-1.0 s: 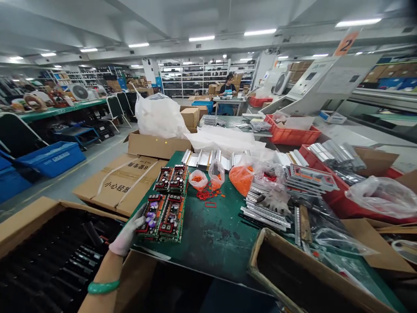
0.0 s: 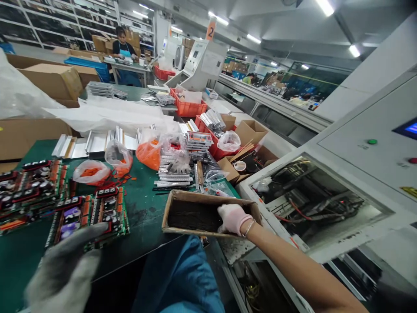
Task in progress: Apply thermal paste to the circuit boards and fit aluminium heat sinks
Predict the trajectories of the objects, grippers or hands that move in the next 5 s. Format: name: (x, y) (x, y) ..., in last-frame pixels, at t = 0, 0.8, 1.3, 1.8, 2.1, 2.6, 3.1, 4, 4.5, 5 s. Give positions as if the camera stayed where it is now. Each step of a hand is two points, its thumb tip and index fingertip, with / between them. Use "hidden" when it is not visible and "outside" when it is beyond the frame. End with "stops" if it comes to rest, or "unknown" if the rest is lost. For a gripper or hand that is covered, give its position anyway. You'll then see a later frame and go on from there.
bunch of thin dark metal strips: hidden (221, 210) (213, 224) (217, 217) (211, 209) (201, 193) (203, 192) (202, 199) (199, 199) (198, 197)
left hand: (99, 250)/(89, 234) (212, 210)/(205, 203) (220, 202)/(224, 219) (219, 205)/(218, 210) (209, 200)/(206, 202) (198, 180)/(197, 194) (205, 181)/(204, 191) (201, 186)/(205, 200) (197, 182)/(201, 193) (199, 190)/(203, 200)
right hand: (221, 233)/(221, 219) (222, 219)/(221, 219) (226, 217)/(215, 214) (228, 207)/(221, 206) (209, 210)/(209, 213) (201, 196)/(202, 203) (211, 188)/(208, 190) (214, 197)/(202, 196) (202, 200)/(201, 207) (209, 192)/(201, 191)

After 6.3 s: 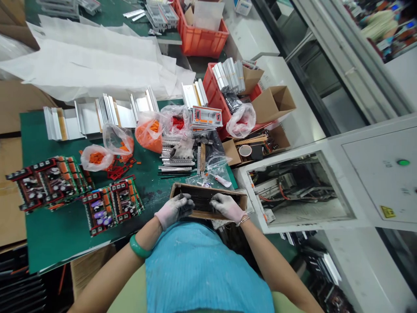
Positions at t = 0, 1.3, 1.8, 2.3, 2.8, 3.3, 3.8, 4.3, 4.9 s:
bunch of thin dark metal strips: (186, 205) (199, 210) (199, 209) (188, 203) (187, 200) (195, 209) (199, 206) (198, 206) (183, 209)
left hand: (190, 199)/(188, 197) (200, 204)/(202, 205) (200, 207)/(198, 204) (194, 203)/(192, 199) (193, 199)/(190, 196) (199, 199)/(197, 203) (198, 201)/(196, 199) (197, 205)/(198, 200) (188, 208)/(187, 204)
right hand: (212, 202)/(212, 204) (203, 208)/(203, 206) (206, 205)/(204, 201) (218, 210)/(216, 206) (214, 204)/(213, 207) (207, 207)/(206, 209) (204, 205)/(202, 209) (204, 205)/(202, 203) (203, 206)/(200, 198)

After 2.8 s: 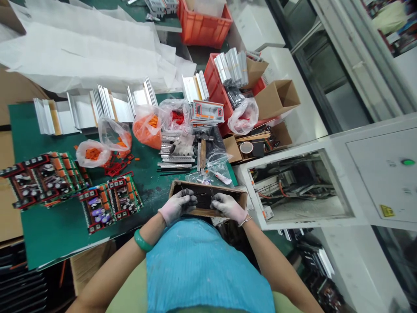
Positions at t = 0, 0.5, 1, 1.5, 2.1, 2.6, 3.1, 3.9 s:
bunch of thin dark metal strips: (186, 198) (195, 207) (199, 204) (198, 204) (183, 207) (177, 206) (182, 202) (194, 208)
left hand: (193, 197)/(190, 194) (199, 197)/(196, 201) (198, 200)/(196, 197) (197, 204)/(198, 197) (188, 206)/(186, 202) (172, 189)/(179, 200) (189, 197)/(186, 197) (196, 203)/(200, 201)
right hand: (213, 202)/(212, 205) (207, 205)/(205, 207) (204, 203)/(202, 206) (204, 204)/(202, 201) (202, 204)/(199, 195) (202, 203)/(204, 205) (205, 198)/(201, 198) (202, 210)/(193, 209)

